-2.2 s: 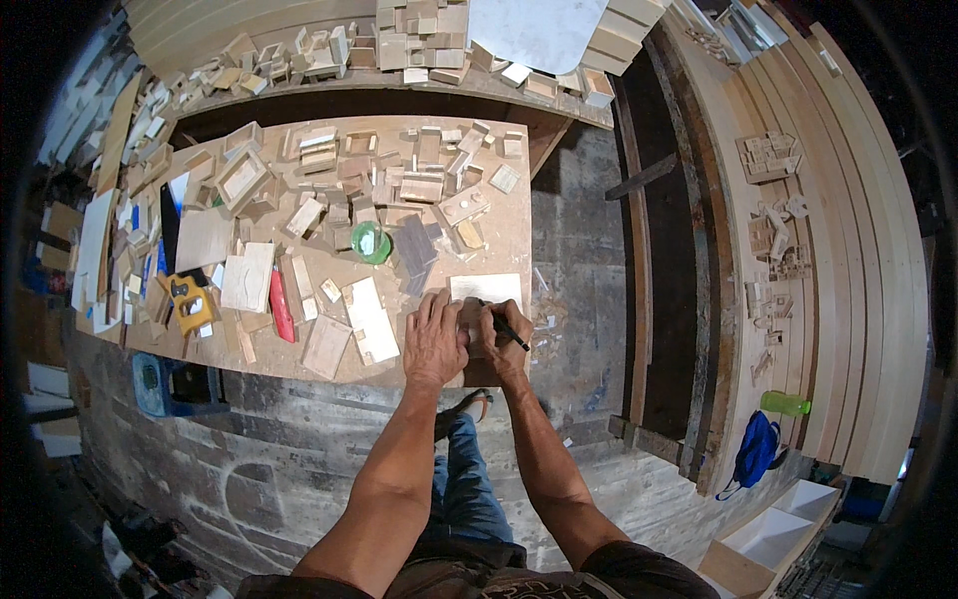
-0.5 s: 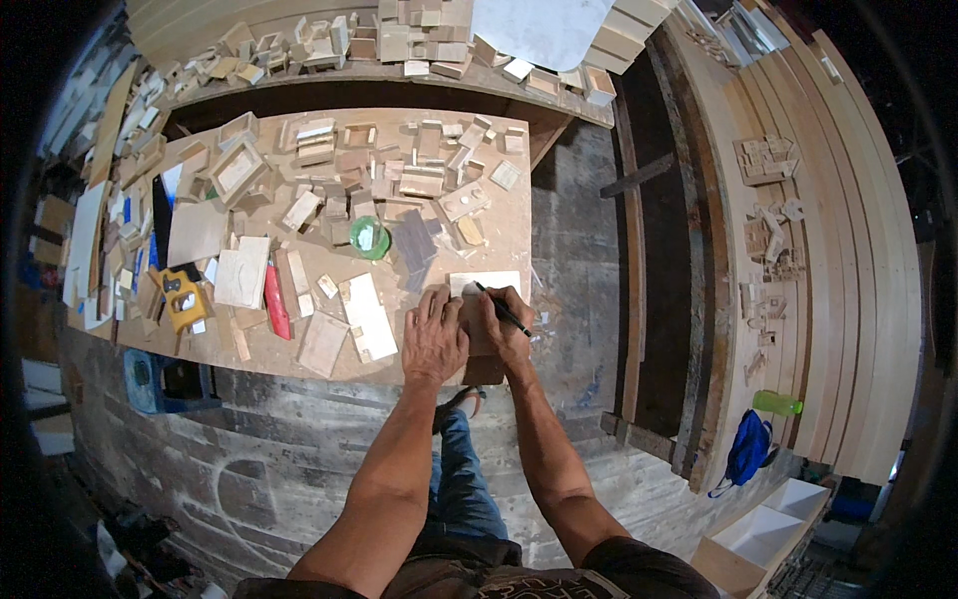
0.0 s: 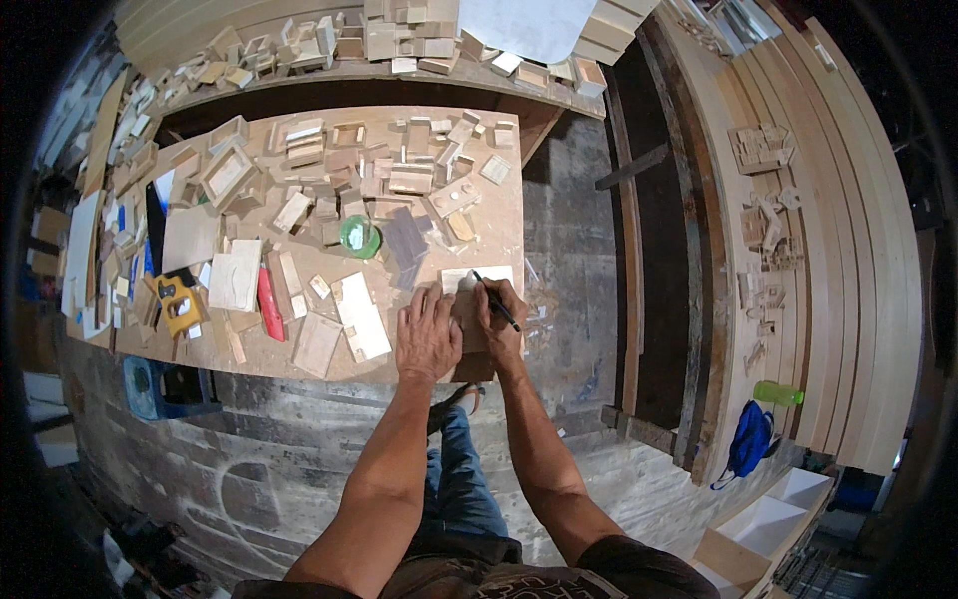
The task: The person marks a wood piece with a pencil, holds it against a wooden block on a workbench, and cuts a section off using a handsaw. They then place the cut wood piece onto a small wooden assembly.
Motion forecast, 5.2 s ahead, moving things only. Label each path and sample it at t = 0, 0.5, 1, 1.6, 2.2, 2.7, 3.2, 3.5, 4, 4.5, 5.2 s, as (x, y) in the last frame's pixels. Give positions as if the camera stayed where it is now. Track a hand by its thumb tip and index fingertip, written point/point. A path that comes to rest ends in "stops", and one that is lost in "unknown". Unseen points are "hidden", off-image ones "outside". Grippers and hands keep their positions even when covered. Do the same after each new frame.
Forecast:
dark pencil: (497, 301) (500, 302) (503, 305) (507, 308) (510, 312) (513, 316) (514, 321) (514, 322) (516, 328) (538, 327) (509, 320)
right hand: (477, 288)/(480, 289) (483, 286)/(484, 291) (485, 286)/(487, 292) (489, 289)/(491, 296) (500, 290)/(499, 308) (498, 296)/(506, 310) (502, 297)/(502, 313) (498, 299)/(500, 311) (500, 305)/(504, 317) (520, 304)/(518, 309) (485, 303)/(489, 303)

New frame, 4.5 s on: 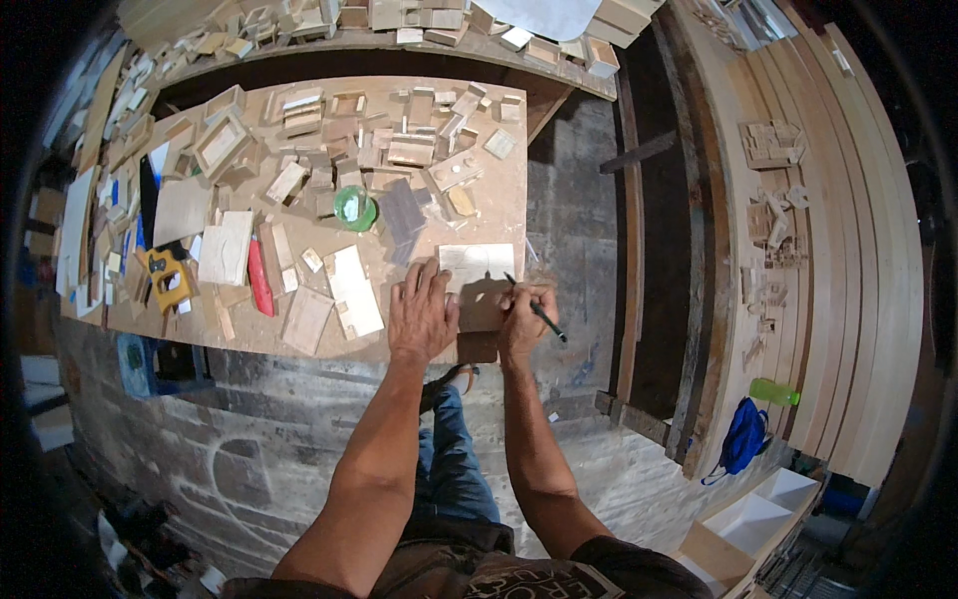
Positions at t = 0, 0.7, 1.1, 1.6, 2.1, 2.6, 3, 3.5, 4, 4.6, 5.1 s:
dark pencil: (537, 308) (508, 300) (506, 299) (508, 304) (510, 308) (521, 312) (532, 329) (522, 325) (506, 307) (514, 306) (513, 303)
right hand: (520, 284)/(517, 289) (483, 282)/(487, 281) (481, 279)/(485, 283) (487, 282)/(492, 291) (487, 286)/(497, 301) (502, 288)/(503, 299) (525, 304)/(525, 290) (510, 300)/(508, 292) (485, 289)/(486, 287) (492, 289)/(491, 292) (491, 289)/(491, 293)

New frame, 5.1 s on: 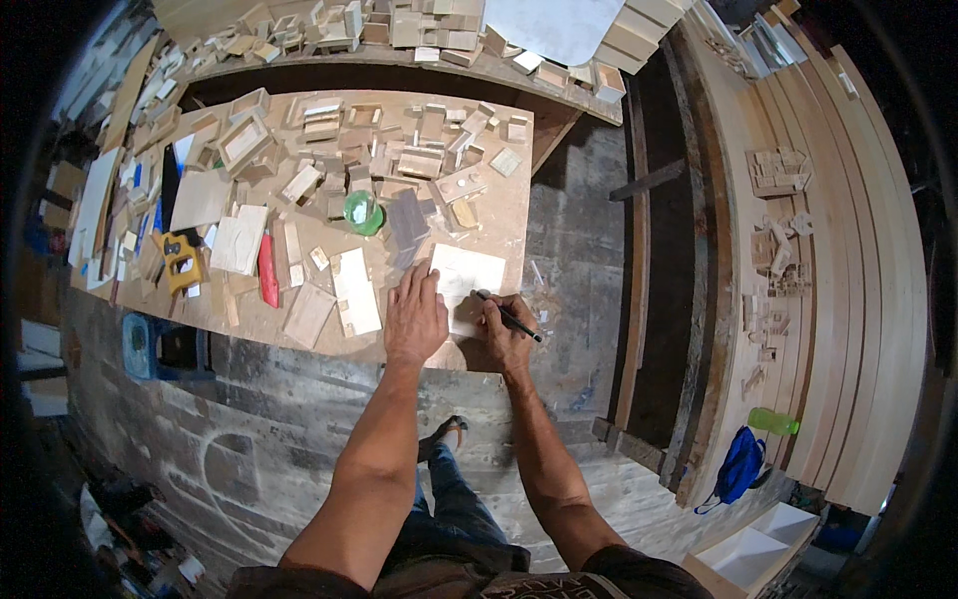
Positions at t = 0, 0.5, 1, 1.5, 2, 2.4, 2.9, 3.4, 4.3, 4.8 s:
dark pencil: (509, 316) (508, 314) (509, 315) (512, 320) (518, 343) (521, 359) (507, 330) (497, 313) (496, 312) (497, 327)
right hand: (488, 301)/(488, 305) (488, 300)/(489, 305) (488, 301)/(489, 305) (490, 303)/(492, 311) (498, 326)/(502, 331) (500, 342)/(502, 347) (487, 313)/(490, 314) (476, 300)/(478, 302) (473, 298)/(475, 297) (474, 315)/(478, 318)

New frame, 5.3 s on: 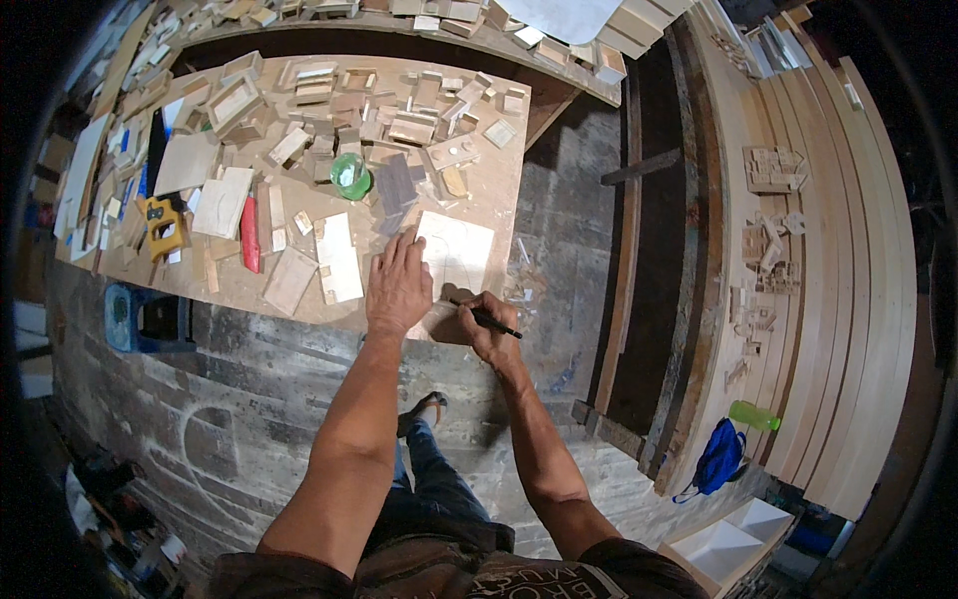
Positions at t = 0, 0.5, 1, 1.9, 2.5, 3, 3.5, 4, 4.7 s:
dark pencil: (489, 320) (496, 329) (505, 334) (487, 332) (501, 326) (531, 315) (557, 285) (552, 281) (503, 290)
square pale plywood piece: (451, 259) (451, 259) (451, 259) (451, 259) (451, 262) (458, 269) (487, 264) (468, 265) (441, 259)
left hand: (422, 269)/(419, 241) (421, 270)/(420, 242) (421, 269)/(416, 242) (425, 295)/(416, 255) (426, 282)/(408, 263) (439, 288)/(437, 274) (432, 287)/(440, 272) (438, 285)/(441, 269) (411, 273)/(400, 267)
right hand: (461, 307)/(468, 309) (468, 317)/(473, 321) (491, 315)/(493, 298) (473, 321)/(491, 288) (475, 309)/(494, 281) (491, 304)/(498, 281) (504, 269)/(504, 252) (499, 267)/(497, 255) (480, 284)/(481, 251)

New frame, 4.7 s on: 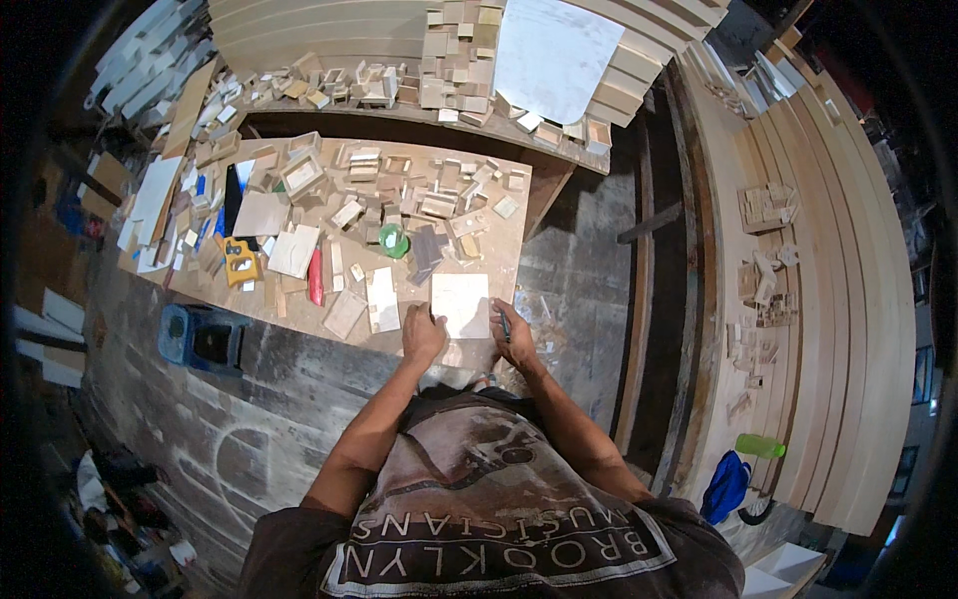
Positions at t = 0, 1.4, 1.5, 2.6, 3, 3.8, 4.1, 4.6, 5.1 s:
dark pencil: (503, 325) (384, 276) (383, 276) (363, 279) stops
square pale plywood piece: (461, 305) (473, 306) (473, 306) (479, 298) (406, 284) (301, 247) stops
pale plywood piece with curved pencil marks: (293, 250) (293, 250) (293, 250) (284, 267) (286, 277) (276, 303) (288, 299) (284, 293) (215, 335)
left hand: (438, 315)/(429, 311) (299, 285)/(285, 282) (299, 280)/(281, 274) (270, 256)/(276, 256) (273, 264)/(276, 251) (261, 288)/(265, 276) (276, 281)/(282, 270) (266, 291)/(270, 283) (208, 345)/(205, 341)
right hand: (493, 326)/(494, 300) (404, 302)/(417, 303) (403, 302)/(415, 301) (451, 319)/(500, 297) (387, 319)/(426, 278) (295, 278)/(301, 246) (299, 285)/(308, 275) (309, 276)/(315, 282) (263, 284)/(249, 261)

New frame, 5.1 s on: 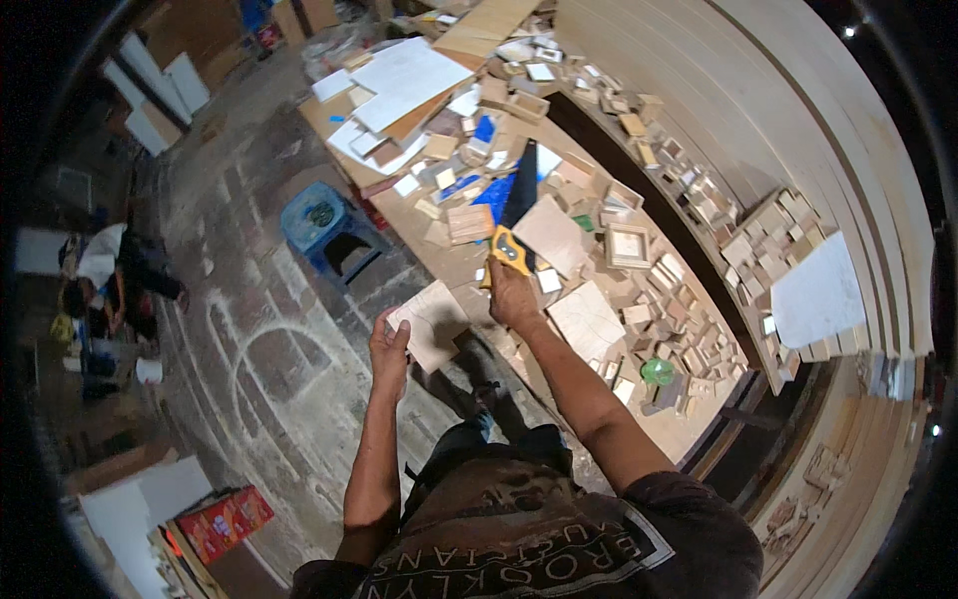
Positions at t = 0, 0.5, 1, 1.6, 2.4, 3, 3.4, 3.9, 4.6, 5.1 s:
pale plywood piece with curved pencil marks: (430, 325) (412, 322) (601, 398) (643, 442) (663, 457) stops
handsaw with yellow handle: (515, 219) (521, 211) (759, 410) (673, 570) (679, 520) (671, 515) (670, 516) (669, 519) (662, 519) (649, 513)
left hand: (406, 323)/(398, 309) (394, 323)/(384, 310) (586, 375)/(589, 354) (644, 433)/(654, 413) (657, 457)/(673, 440) stops
right hand: (494, 293)/(494, 259) (525, 237)/(544, 213) (743, 487)/(749, 458) (640, 584)/(645, 572) (629, 540)/(640, 531) (616, 535)/(631, 531) (612, 541)/(628, 537) (611, 542)/(629, 538) (601, 539)/(620, 536) (593, 532)/(609, 528)

